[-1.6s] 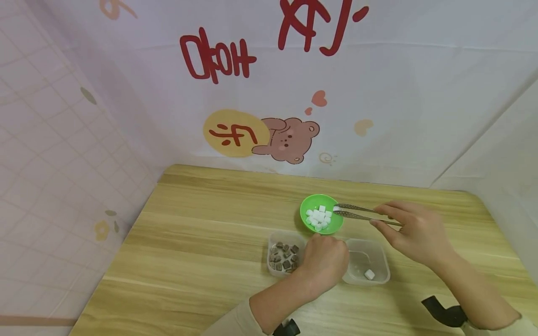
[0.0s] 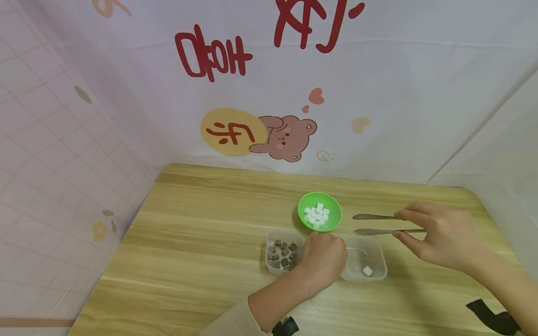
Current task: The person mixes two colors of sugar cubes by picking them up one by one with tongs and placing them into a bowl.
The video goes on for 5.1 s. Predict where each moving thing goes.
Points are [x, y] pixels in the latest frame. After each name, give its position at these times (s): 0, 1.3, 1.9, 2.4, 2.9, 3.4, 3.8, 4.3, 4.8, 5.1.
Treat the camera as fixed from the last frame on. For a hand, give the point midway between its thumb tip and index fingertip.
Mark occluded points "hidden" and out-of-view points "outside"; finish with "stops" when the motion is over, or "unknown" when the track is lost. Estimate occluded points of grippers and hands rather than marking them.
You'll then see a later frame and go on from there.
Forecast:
metal tongs: [388, 224] [374, 255] [379, 257] [382, 254] [383, 240] [368, 207] [355, 208] stops
left hand: [335, 259] [336, 261] [334, 261] [334, 261] [333, 261] [334, 260] [337, 260] [336, 254] [311, 232] [295, 229]
right hand: [398, 225] [399, 259] [395, 263] [394, 260] [388, 244] [376, 211] [362, 211] stops

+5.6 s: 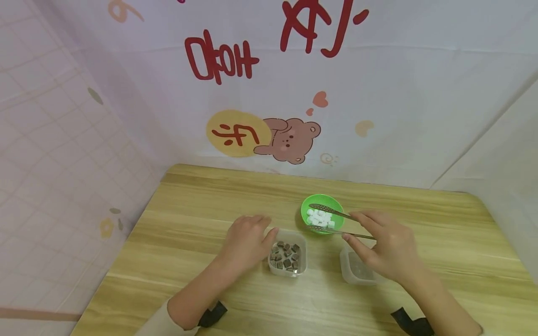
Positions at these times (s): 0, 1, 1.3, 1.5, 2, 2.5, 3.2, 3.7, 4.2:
metal tongs: [345, 224] [323, 237] [319, 239] [314, 240] [303, 245] [298, 246] [297, 248] stops
left hand: [275, 226] [268, 245] stops
right hand: [349, 226] [327, 240] [324, 242] [326, 246] [320, 247] [319, 248] stops

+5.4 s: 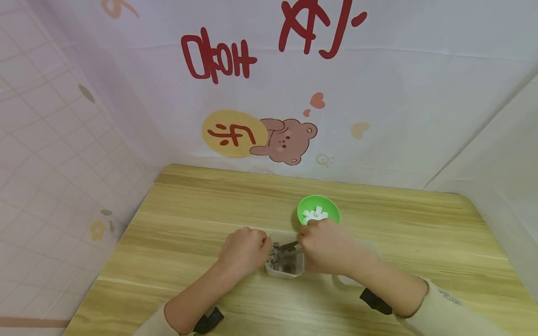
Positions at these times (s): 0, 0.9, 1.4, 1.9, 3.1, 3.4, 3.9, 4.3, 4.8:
metal tongs: [296, 246] [330, 219] [348, 206] [340, 218] [296, 245] stops
right hand: [313, 251] [336, 222] [354, 208] [349, 221] [317, 253] [313, 250] stops

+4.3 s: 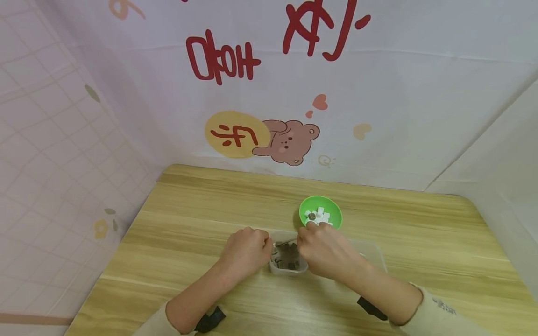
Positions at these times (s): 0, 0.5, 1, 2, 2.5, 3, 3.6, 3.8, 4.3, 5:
metal tongs: [296, 246] [296, 248] [310, 245] [350, 212] [343, 220] [321, 240] [301, 249] [297, 250] [296, 250] [325, 229]
brown sugar cube: hidden hidden [286, 249] [319, 206] [318, 214] [316, 223] stops
right hand: [315, 247] [315, 249] [323, 251] [356, 216] [350, 223] [327, 243] [317, 254] [315, 256] [313, 256] [333, 233]

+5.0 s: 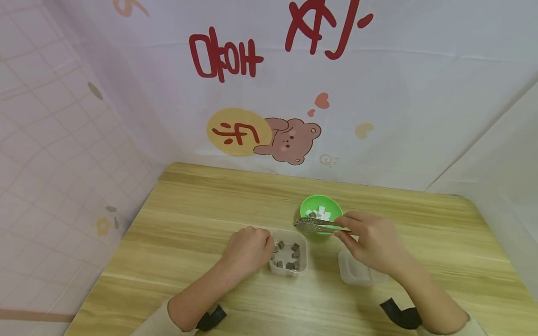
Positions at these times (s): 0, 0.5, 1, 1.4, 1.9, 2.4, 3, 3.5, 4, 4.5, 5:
metal tongs: [326, 227] [351, 213] [349, 221] [330, 235] [304, 244] [294, 242] [291, 243] [293, 242] [312, 231] [346, 209] [359, 213]
brown sugar cube: [298, 225] [323, 205] [321, 210] [319, 215] stops
brown sugar cube: hidden hidden hidden hidden hidden hidden hidden [277, 252] [286, 236] [320, 206] [325, 212]
right hand: [334, 231] [363, 220] [360, 225] [337, 239] [318, 249] [311, 247] [310, 244] [311, 243] [325, 233] [359, 213] [366, 215]

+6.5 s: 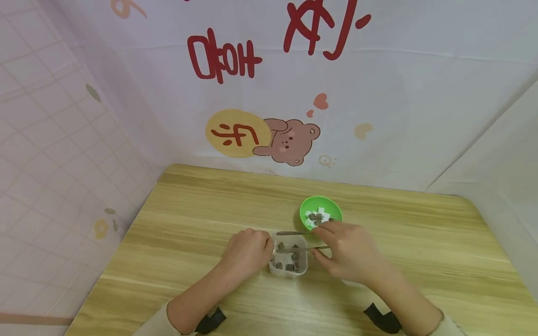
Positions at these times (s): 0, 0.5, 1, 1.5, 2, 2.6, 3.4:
metal tongs: [308, 241] [298, 250] [296, 250] [304, 245] [330, 222] [351, 218] [351, 222]
brown sugar cube: hidden hidden hidden [279, 247] [302, 217] [324, 210] hidden
right hand: [315, 244] [306, 254] [306, 254] [313, 248] [337, 225] [360, 221] [360, 224]

